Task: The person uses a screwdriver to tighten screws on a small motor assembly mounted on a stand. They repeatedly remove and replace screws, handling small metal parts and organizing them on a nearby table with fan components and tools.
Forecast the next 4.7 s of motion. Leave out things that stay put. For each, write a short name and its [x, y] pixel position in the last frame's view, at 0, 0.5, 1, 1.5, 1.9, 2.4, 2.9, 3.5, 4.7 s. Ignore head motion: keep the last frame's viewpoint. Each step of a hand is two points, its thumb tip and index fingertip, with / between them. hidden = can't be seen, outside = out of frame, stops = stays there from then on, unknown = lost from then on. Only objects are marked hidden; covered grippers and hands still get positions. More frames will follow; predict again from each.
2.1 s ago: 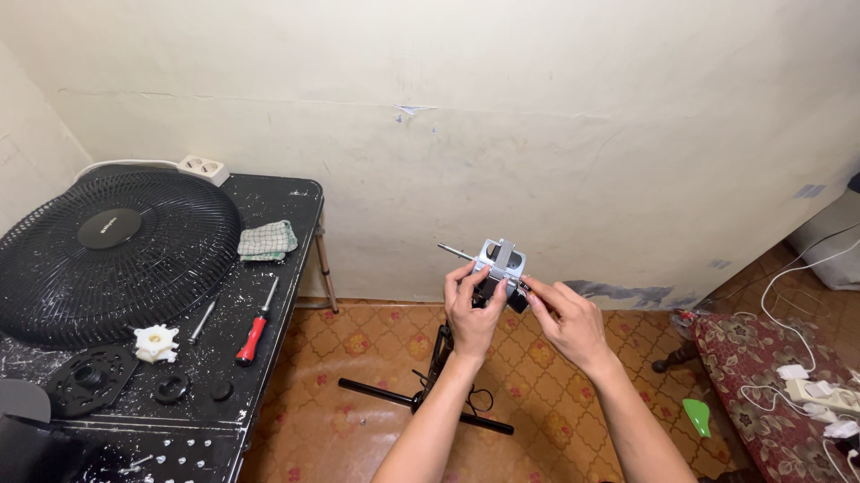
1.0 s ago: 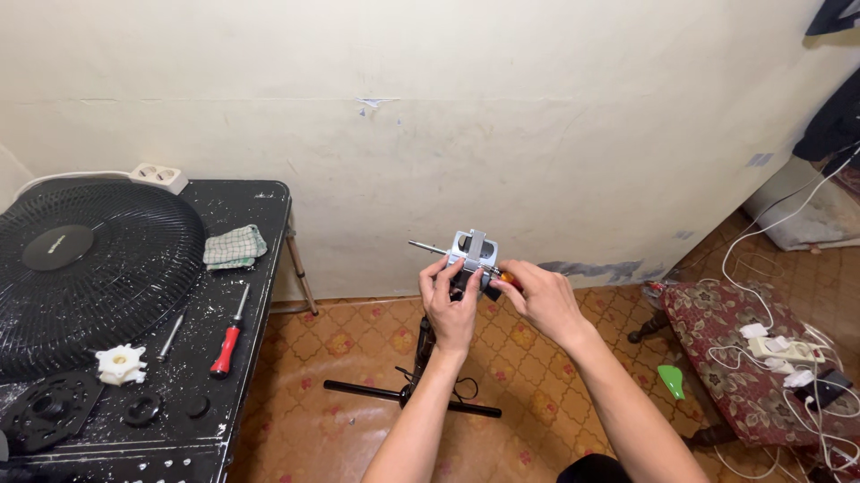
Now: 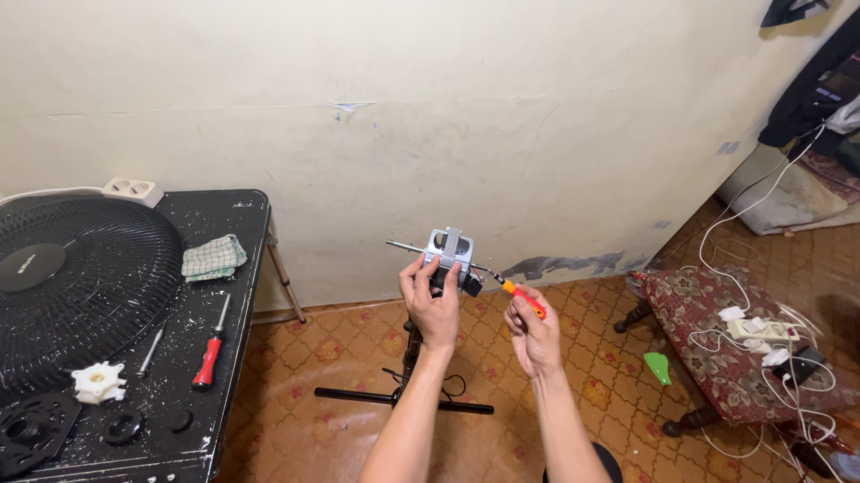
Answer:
orange and red screwdriver: [520, 295] [518, 289] [506, 279] [505, 277] [505, 273] [504, 285] [480, 276] hidden [487, 276]
right hand: [519, 300]/[517, 288] [530, 287]/[515, 284] [513, 275]/[505, 274] [509, 273]/[508, 263] [518, 273]/[530, 255] [506, 288]/[509, 279] [472, 282]/[476, 268] [473, 288]/[462, 263] [491, 285]/[480, 267]

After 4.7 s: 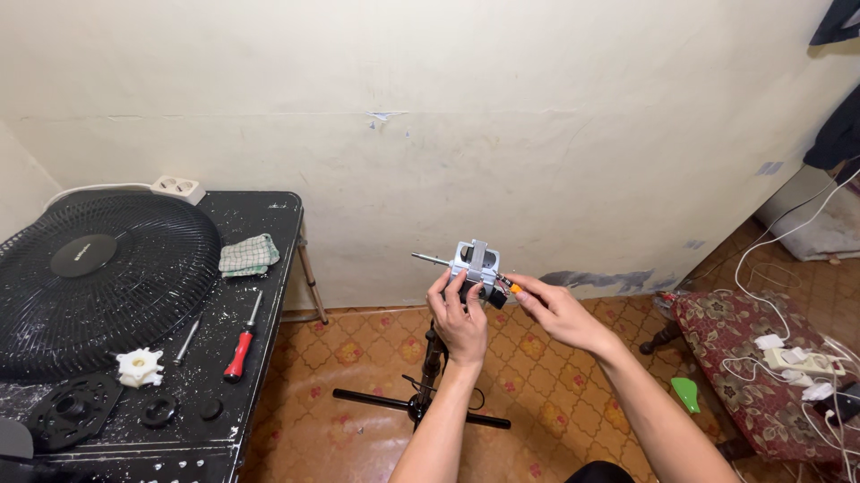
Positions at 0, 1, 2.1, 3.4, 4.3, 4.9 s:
right hand: [519, 297]/[507, 278] [518, 285]/[513, 290] [500, 295]/[506, 278] [505, 294]/[516, 281] [498, 295]/[493, 270] [483, 285]/[485, 270]

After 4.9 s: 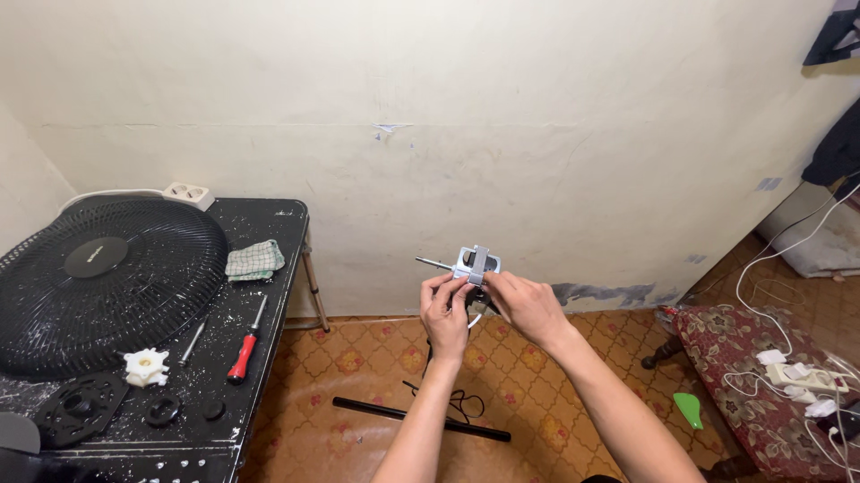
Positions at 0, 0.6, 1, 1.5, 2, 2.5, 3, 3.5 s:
orange and red screwdriver: hidden hidden hidden hidden hidden hidden [499, 372] [445, 377]
long silver screw: hidden [485, 294] [452, 322] [458, 339] [463, 349] [452, 344] [405, 344] [363, 364]
small silver nut: hidden hidden hidden hidden hidden [449, 350] [397, 352] [354, 371]
left hand: [467, 285]/[464, 278] [435, 292]/[446, 290] [434, 296]/[447, 293] [443, 307]/[455, 301] [445, 310]/[463, 305] [409, 312]/[461, 288] [350, 315]/[409, 281] [304, 338]/[368, 298]
right hand: [485, 291]/[488, 277] [492, 302]/[495, 289] [468, 336]/[459, 319] [465, 325]/[465, 309] [470, 322]/[470, 312] [463, 355]/[454, 338] [502, 331]/[477, 327] [418, 375]/[417, 373]

